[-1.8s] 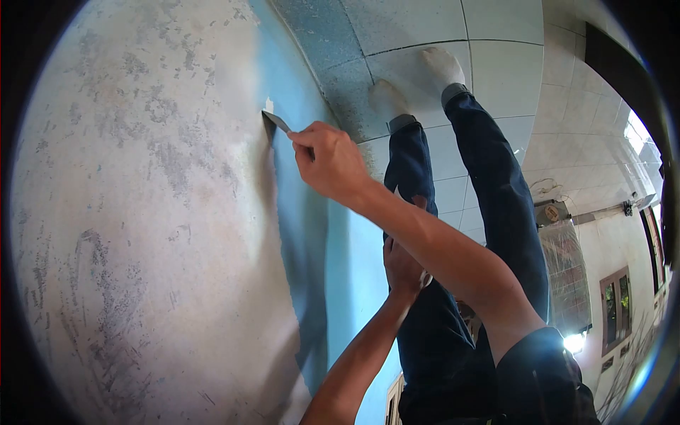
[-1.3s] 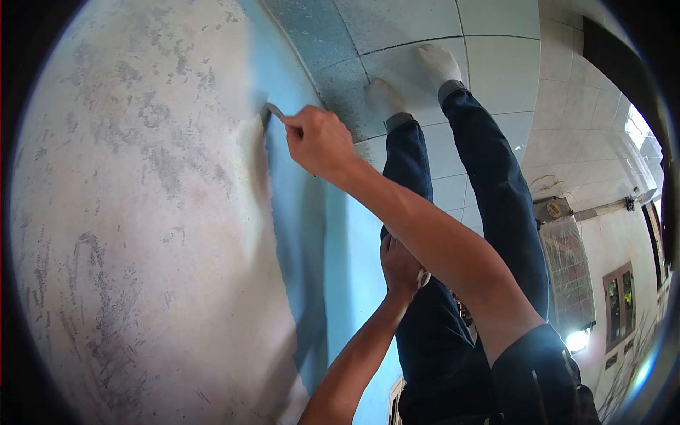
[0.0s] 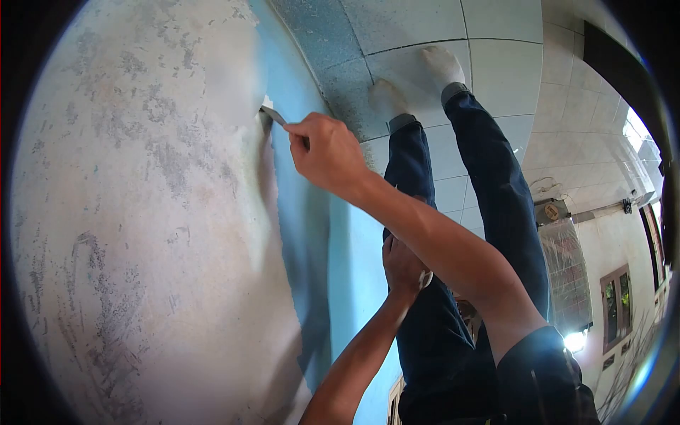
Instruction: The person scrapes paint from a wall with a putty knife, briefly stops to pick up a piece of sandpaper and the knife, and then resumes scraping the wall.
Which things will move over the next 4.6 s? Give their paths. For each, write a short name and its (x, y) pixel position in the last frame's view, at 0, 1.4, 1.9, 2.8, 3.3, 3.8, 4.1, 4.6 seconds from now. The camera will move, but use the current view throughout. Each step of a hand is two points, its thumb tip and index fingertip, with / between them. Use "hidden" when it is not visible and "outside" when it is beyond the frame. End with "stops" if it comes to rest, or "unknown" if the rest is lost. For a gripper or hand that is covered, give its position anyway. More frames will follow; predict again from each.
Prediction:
metal putty knife: (279, 119) (277, 93) (268, 112) (280, 102) (279, 101) (279, 93) (276, 84) (276, 100)
right hand: (298, 139)/(291, 134) (288, 111)/(284, 108) (286, 123)/(279, 115) (298, 118)/(292, 112) (296, 118)/(291, 111) (295, 110)/(289, 105) (291, 103)/(286, 98) (296, 119)/(286, 113)

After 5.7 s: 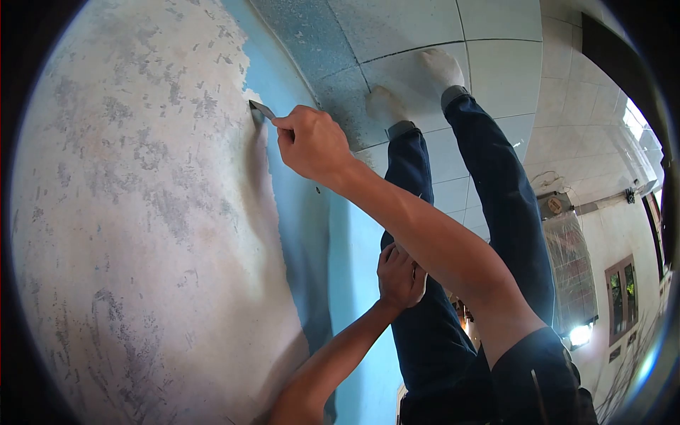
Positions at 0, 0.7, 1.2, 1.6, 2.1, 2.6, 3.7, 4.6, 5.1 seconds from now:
metal putty knife: (269, 115) (267, 104) (266, 94) (268, 89) (265, 86) (261, 97) (262, 90) (261, 79) (261, 81)
folded piece of sandpaper: hidden (405, 237) (402, 233) (400, 230) stops
left hand: (425, 263)/(424, 250) (420, 263)/(419, 243) (417, 258)/(417, 237) stops
right hand: (287, 132)/(278, 128) (287, 118)/(278, 112) (284, 106)/(277, 100) (286, 102)/(278, 96) (283, 104)/(276, 99) (281, 113)/(272, 108) (280, 102)/(271, 97) (279, 90)/(271, 87) (279, 95)/(271, 94)

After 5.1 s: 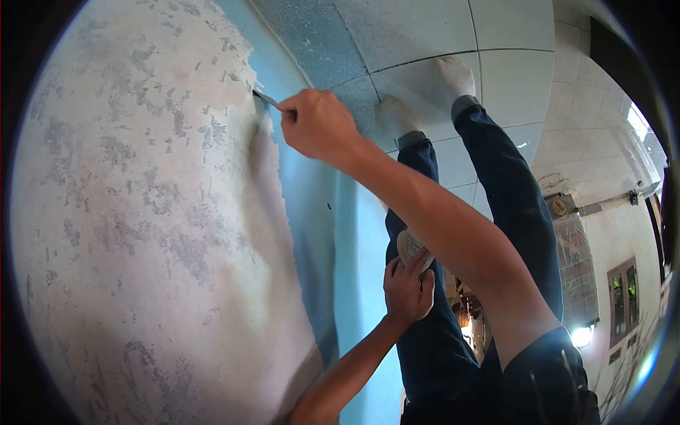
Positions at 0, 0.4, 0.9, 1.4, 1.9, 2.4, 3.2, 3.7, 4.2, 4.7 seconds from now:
metal putty knife: (271, 102) (271, 99) (267, 102) (273, 95) (261, 103) (261, 101) (270, 87) (275, 93) (277, 78) (279, 94)
folded piece of sandpaper: (412, 246) (412, 248) (412, 246) (410, 245) (409, 247) (410, 247) (409, 246) (403, 239) (394, 243) (399, 234)
left hand: (427, 275)/(427, 253) (426, 275)/(426, 253) (425, 273)/(427, 251) (426, 273)/(426, 254) (427, 271)/(424, 253) (427, 272)/(425, 253) (427, 272)/(426, 254) (420, 270)/(418, 249) (409, 271)/(406, 253) (414, 265)/(410, 244)
right hand: (291, 118)/(281, 116) (292, 119)/(284, 117) (289, 115)/(278, 111) (293, 113)/(285, 110) (275, 119)/(274, 111) (278, 113)/(274, 111) (284, 99)/(282, 95) (291, 103)/(285, 101) (292, 93)/(285, 93) (299, 106)/(290, 105)

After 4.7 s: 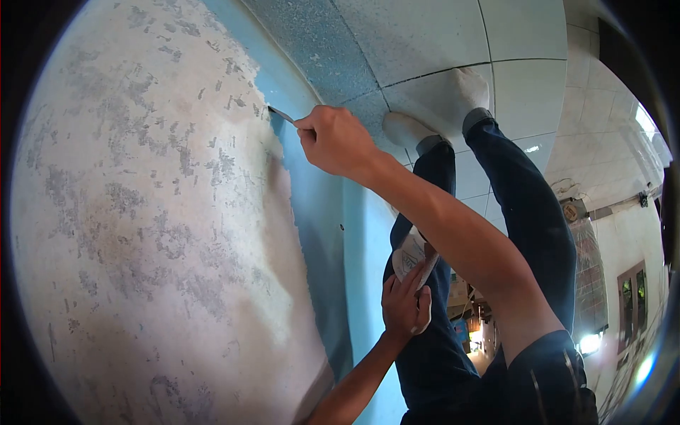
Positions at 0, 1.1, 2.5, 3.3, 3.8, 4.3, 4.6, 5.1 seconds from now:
metal putty knife: (288, 119) (289, 116) (283, 97) (287, 85) (281, 88) (277, 90) (275, 92) (270, 86)
right hand: (310, 132)/(300, 131) (312, 132)/(301, 128) (305, 115)/(293, 112) (306, 98)/(294, 96) (301, 101)/(292, 103) (300, 104)/(287, 103) (296, 105)/(287, 101) (291, 101)/(280, 101)

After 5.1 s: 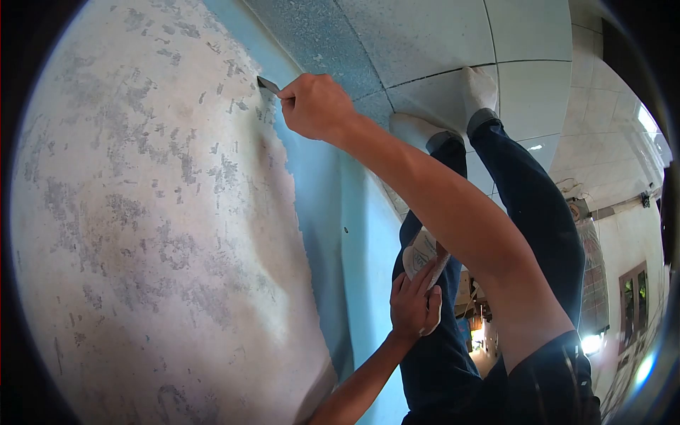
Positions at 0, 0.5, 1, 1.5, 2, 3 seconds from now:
right hand: (295, 104)/(283, 103) (291, 91)/(281, 90) (298, 93)/(290, 90) (307, 106)/(293, 104) (302, 92)/(295, 90) (302, 93)/(293, 92)

